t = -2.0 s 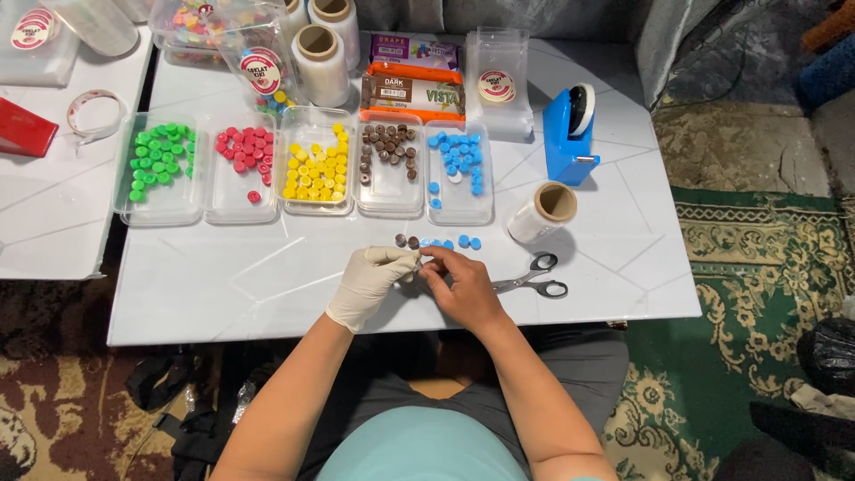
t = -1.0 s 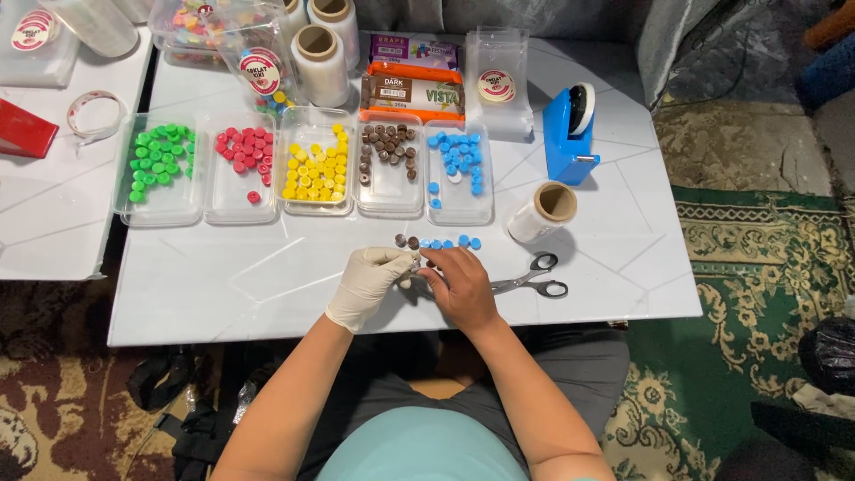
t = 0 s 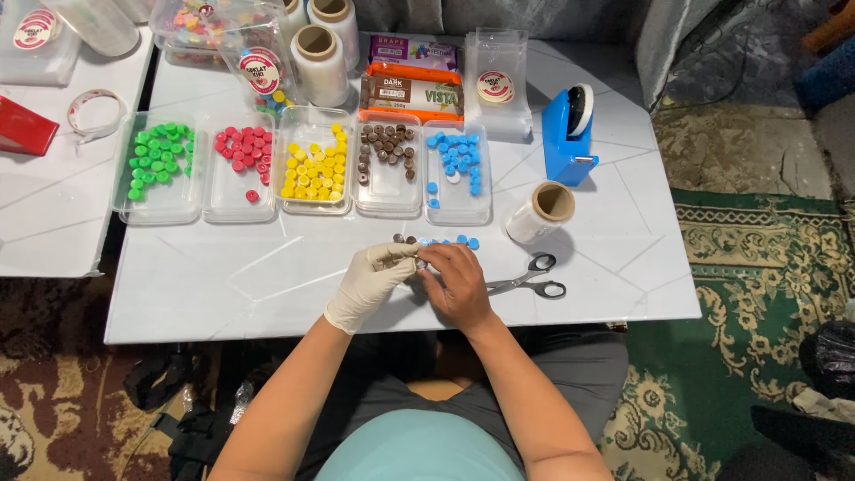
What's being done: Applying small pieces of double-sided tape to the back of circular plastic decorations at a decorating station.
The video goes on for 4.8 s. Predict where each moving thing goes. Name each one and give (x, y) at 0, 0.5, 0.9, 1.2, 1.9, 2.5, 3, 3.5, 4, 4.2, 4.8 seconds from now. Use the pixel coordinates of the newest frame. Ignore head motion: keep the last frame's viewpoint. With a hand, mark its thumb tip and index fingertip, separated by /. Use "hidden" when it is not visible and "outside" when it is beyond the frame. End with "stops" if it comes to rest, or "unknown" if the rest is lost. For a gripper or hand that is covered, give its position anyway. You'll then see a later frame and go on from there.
brown round disc: (419, 263) (419, 267) (438, 266) (440, 267) hidden hidden (445, 260) (447, 263) (434, 266) stops
left hand: (424, 261)/(421, 248) (423, 269)/(415, 245) (416, 262)/(416, 246) (419, 268)/(419, 250) (421, 260)/(418, 261) (428, 265)/(429, 265) (408, 249)/(419, 255) (412, 253)/(419, 257) (426, 267)/(425, 260) stops
right hand: (419, 267)/(417, 253) (416, 272)/(414, 249) (435, 272)/(430, 260) (439, 272)/(433, 268) (410, 277)/(413, 260) (411, 276)/(417, 269) (437, 264)/(445, 258) (435, 265)/(440, 256) (423, 269)/(435, 258) (426, 268)/(436, 263) (429, 262)/(431, 265)

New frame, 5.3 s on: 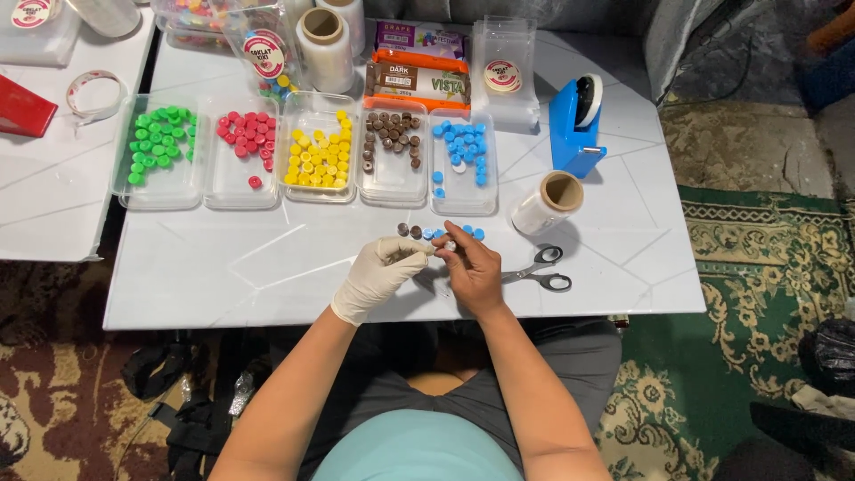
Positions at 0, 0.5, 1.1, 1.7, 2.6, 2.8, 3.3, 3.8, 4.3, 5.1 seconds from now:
brown round disc: (448, 246) (449, 246) (450, 247) (446, 254) (443, 257) (439, 259) (433, 258) (440, 255) (439, 253) (444, 247)
right hand: (441, 247)/(443, 225) (445, 244)/(441, 230) (448, 247)/(445, 237) (438, 256)/(447, 255) (431, 257)/(442, 253) (426, 257)/(432, 252) (427, 261)/(425, 249) (437, 257)/(440, 255) (431, 258)/(441, 251) (438, 248)/(437, 235)

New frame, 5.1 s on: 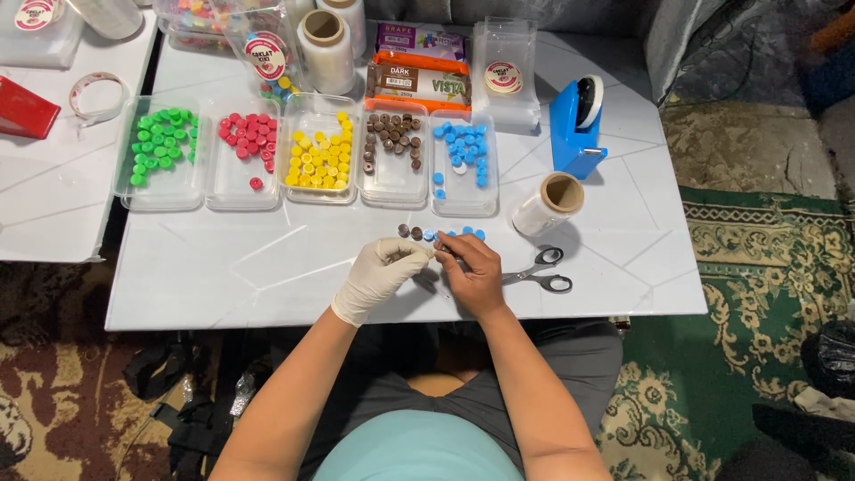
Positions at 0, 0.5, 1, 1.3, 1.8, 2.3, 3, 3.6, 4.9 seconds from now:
brown round disc: (444, 249) (439, 254) (436, 264) (432, 263) (431, 261) (438, 257) (447, 250) (460, 248) (475, 252)
left hand: (436, 255)/(434, 252) (434, 260)/(431, 252) (436, 269)/(436, 276) (432, 263)/(432, 267) (435, 263)/(429, 268) (427, 247)/(430, 265) (420, 242)/(427, 250) (422, 247)/(423, 258) (421, 288)/(422, 274)
right hand: (438, 250)/(437, 236) (433, 257)/(439, 244) (421, 271)/(437, 257) (416, 276)/(429, 254) (420, 266)/(422, 251) (425, 263)/(424, 245) (439, 250)/(440, 239) (454, 247)/(454, 239) (451, 277)/(443, 270)

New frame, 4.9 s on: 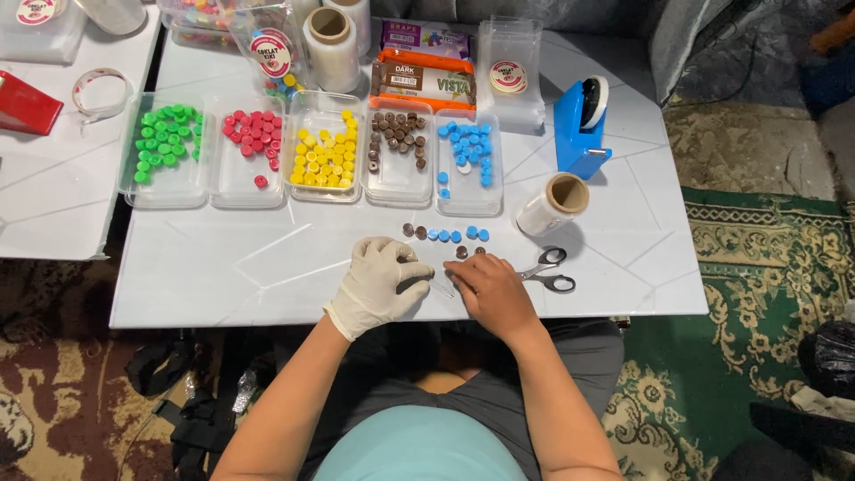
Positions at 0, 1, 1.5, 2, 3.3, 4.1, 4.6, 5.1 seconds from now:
left hand: (426, 288)/(426, 274) (424, 277)/(423, 281) (429, 277)/(421, 285) (420, 277)/(418, 270) (431, 269)/(427, 272) (433, 278)/(429, 275) (431, 276)/(426, 276) (425, 274)/(417, 279)
right hand: (455, 276)/(447, 270) (454, 266)/(443, 264) (442, 272)/(436, 276) (443, 269)/(438, 273) (436, 267)/(436, 268) (437, 270)/(437, 272) (435, 270)/(430, 276) (434, 273)/(428, 278)

